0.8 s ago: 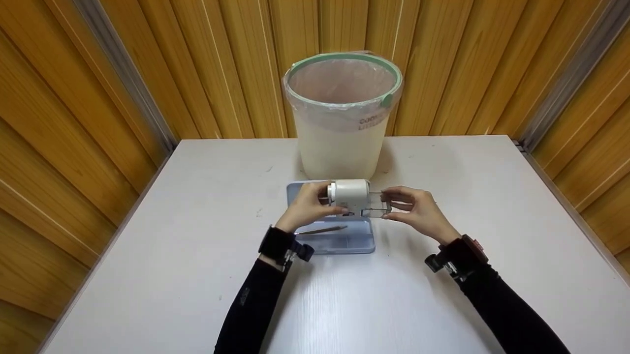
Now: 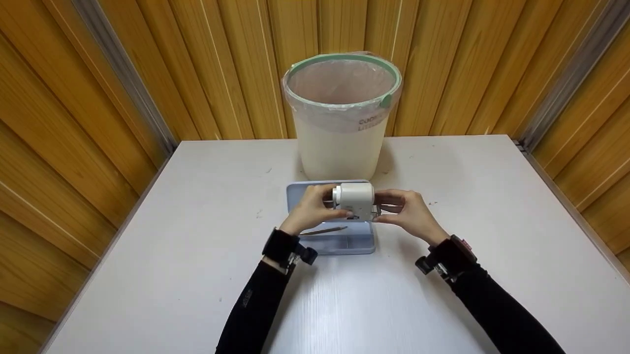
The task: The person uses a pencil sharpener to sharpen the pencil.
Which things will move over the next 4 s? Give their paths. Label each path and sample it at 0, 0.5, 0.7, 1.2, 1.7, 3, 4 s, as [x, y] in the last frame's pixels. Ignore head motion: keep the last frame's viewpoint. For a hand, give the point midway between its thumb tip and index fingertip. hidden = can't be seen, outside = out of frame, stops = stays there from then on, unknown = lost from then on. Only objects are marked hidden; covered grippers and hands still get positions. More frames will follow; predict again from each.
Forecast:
white pencil sharpener: [354, 201] [359, 202] [360, 203] [363, 203] [366, 206] [401, 208] [405, 219]
left hand: [356, 208] [362, 210] [363, 210] [364, 210] [367, 214] [350, 202] [270, 202]
right hand: [378, 211] [379, 213] [378, 213] [378, 210] [373, 209] [404, 207] [410, 217]

